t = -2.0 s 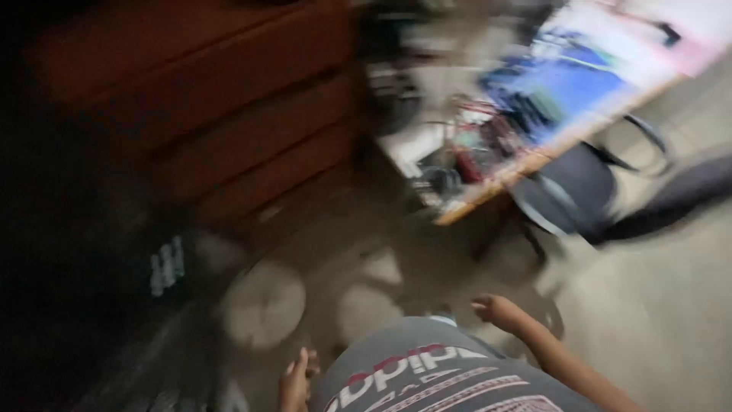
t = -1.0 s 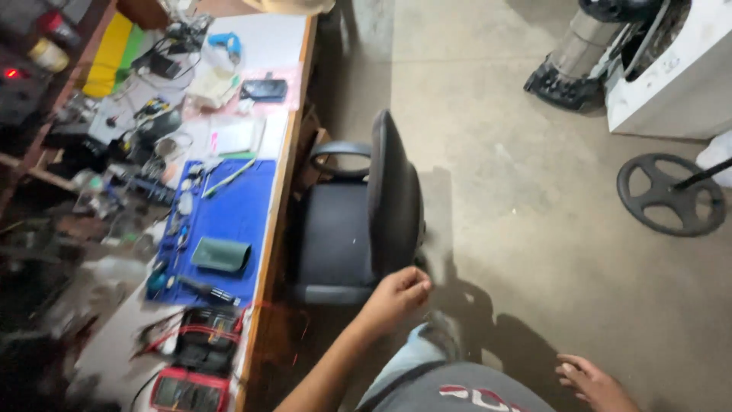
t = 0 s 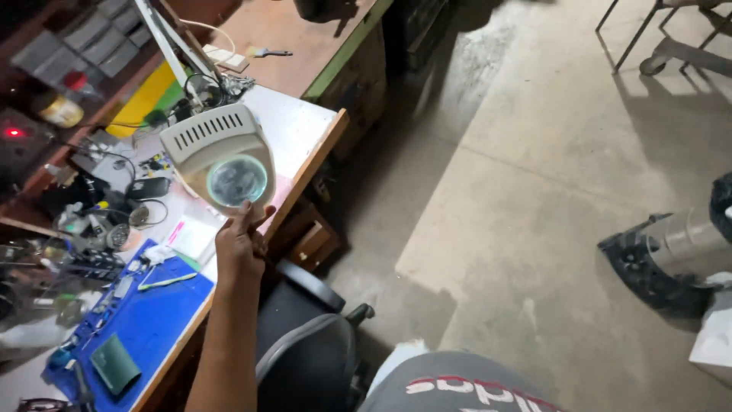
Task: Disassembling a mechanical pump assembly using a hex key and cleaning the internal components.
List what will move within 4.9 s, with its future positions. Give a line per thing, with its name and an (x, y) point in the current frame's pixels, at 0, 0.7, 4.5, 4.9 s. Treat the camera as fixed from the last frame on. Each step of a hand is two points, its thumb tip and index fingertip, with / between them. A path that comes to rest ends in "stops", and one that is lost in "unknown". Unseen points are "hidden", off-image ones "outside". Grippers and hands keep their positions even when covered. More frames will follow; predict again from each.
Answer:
white magnifying lamp: (221, 158) (383, 39) outside outside
left hand: (247, 199)/(249, 216) (439, 73)/(443, 89) outside outside
right hand: (648, 345)/(642, 354) (461, 54)/(449, 70) outside outside

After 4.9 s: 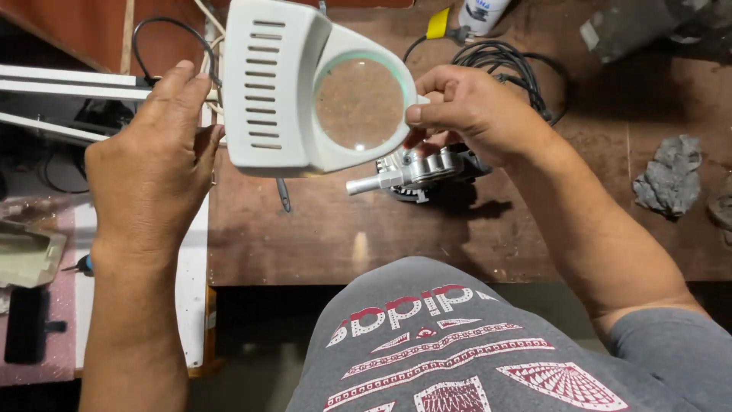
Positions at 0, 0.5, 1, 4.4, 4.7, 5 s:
white magnifying lamp: (315, 92) (320, 116) (276, 281) hidden (117, 145) (117, 145)
black L-shaped hex key: hidden hidden hidden hidden (186, 251) (278, 233)
left hand: (212, 121)/(204, 77) (192, 119)/(197, 120) (144, 251)/(179, 212) (101, 184)/(119, 189) (175, 232)/(186, 235) (258, 228)/(276, 201)
right hand: (405, 115)/(410, 104) (410, 142)/(393, 129) (350, 342)/(355, 341) unknown

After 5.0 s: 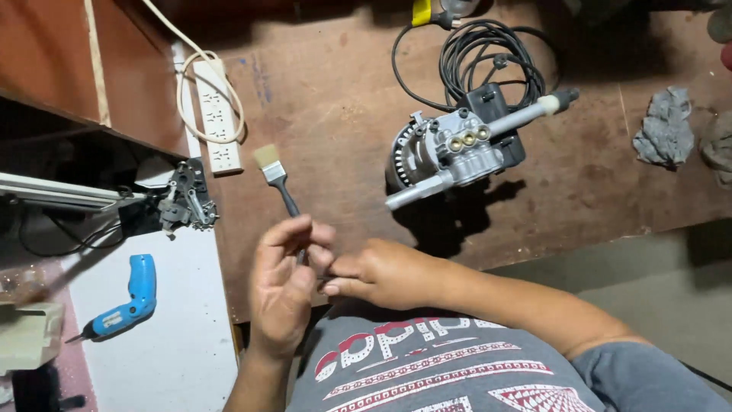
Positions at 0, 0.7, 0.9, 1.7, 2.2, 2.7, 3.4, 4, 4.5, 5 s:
black L-shaped hex key: (311, 263) (496, 82) (471, 81) (474, 76) (471, 106) (477, 84) (481, 96) (467, 106) (448, 110) (440, 68)
dark socket-head bolt: (463, 113) hidden hidden hidden hidden (482, 118) hidden hidden hidden (466, 102)
left hand: (295, 265)/(304, 229) (474, 114)/(486, 100) (467, 109)/(470, 98) (475, 102)/(465, 111) (459, 108)/(453, 113) (472, 112)/(468, 108) (467, 119)/(465, 113) (474, 116)/(486, 107) (476, 120)/(478, 108) (468, 84)/(465, 69)
right hand: (328, 291)/(336, 291) (534, 96)/(521, 73) (483, 92)/(482, 62) (478, 86)/(472, 66) (478, 109)/(466, 95) (471, 94)/(484, 63) (503, 120)/(507, 85) (558, 147)/(559, 140) (525, 186)/(527, 180) (523, 185)/(524, 180)

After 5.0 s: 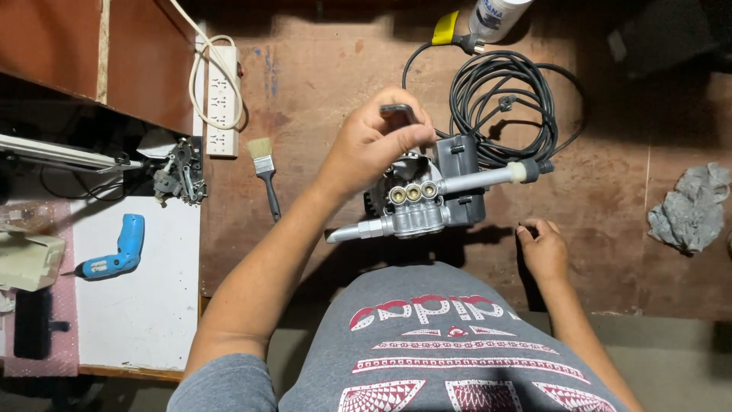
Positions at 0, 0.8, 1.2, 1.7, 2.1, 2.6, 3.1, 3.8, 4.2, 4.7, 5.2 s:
black L-shaped hex key: (403, 113) (406, 123) (390, 130) (384, 138) (381, 135) (380, 136) (380, 136) (378, 138) (377, 137) (401, 154) (411, 168)
left hand: (429, 136)/(429, 119) (425, 143)/(428, 134) (409, 138)/(416, 130) (401, 139)/(403, 142) (398, 135)/(399, 140) (398, 136)/(401, 139) (397, 136)/(403, 134) (392, 137)/(397, 138) (391, 137)/(396, 138) (422, 163)/(424, 151) (416, 166)/(417, 158)
right hand: (520, 229)/(524, 223) (522, 226)/(525, 221) (553, 208)/(552, 205) (429, 166)/(427, 160) (429, 166)/(434, 161) (434, 161)/(443, 161) (434, 166)/(441, 163) (447, 170)/(436, 163) (441, 172)/(445, 167) (453, 161)/(452, 150) (452, 163)/(453, 152)

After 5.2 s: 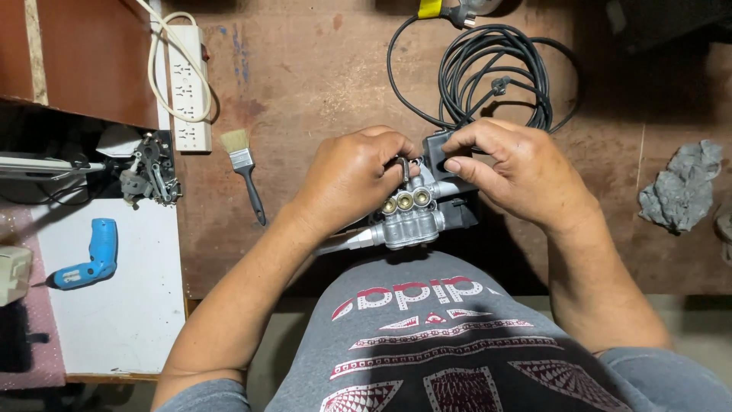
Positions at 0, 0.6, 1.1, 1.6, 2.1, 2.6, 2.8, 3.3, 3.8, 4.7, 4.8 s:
black L-shaped hex key: (404, 167) (395, 157) (394, 158) (385, 144) (346, 143) (298, 208) (326, 224) (326, 225) (291, 186) (575, 192) (552, 203)
dark socket-head bolt: (413, 155) (413, 155) (413, 155) (413, 155) (383, 151) (339, 27) (333, 12) outside hidden hidden hidden
left hand: (409, 165)/(410, 155) (413, 161)/(410, 154) (411, 163)/(413, 157) (405, 144)/(402, 160) (377, 139)/(390, 147) (305, 201)/(314, 206) (326, 223)/(330, 216) (327, 218)/(328, 218) (222, 204)/(296, 106) (392, 162)/(385, 159) (390, 158)/(385, 156)
right hand: (449, 164)/(449, 151) (445, 162)/(444, 147) (442, 161)/(442, 147) (436, 164)/(436, 146) (384, 152)/(385, 140) (338, 26)/(343, 25) outside (337, 1)/outside (298, 188)/(317, 171) (567, 197)/(563, 193) (546, 205)/(544, 205)

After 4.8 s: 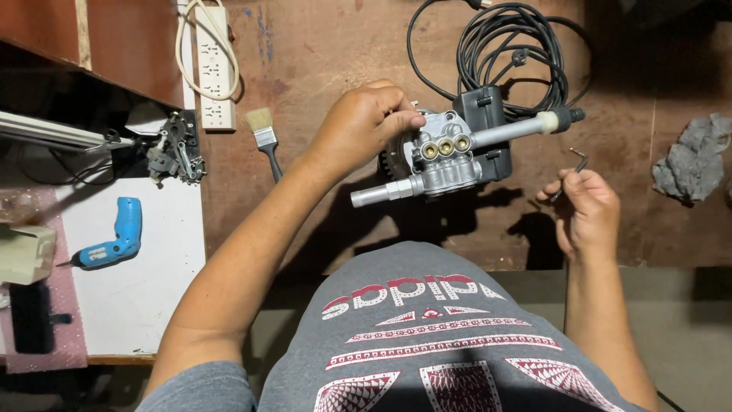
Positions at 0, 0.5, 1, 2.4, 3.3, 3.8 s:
black L-shaped hex key: (571, 173) (503, 198) (501, 198) (574, 171) (432, 110) (446, 103)
dark socket-head bolt: (416, 121) (407, 125) (400, 124) (394, 123) (412, 129) (414, 128)
left hand: (421, 122)/(415, 121) (408, 125)/(410, 117) (405, 126)/(406, 115) (389, 118)/(398, 121) (407, 150)/(412, 122) (409, 143)/(413, 119)
right hand: (565, 174)/(562, 176) (502, 199)/(502, 200) (502, 200)/(501, 200) (564, 183)/(555, 175) (423, 117)/(430, 120) (439, 107)/(445, 113)

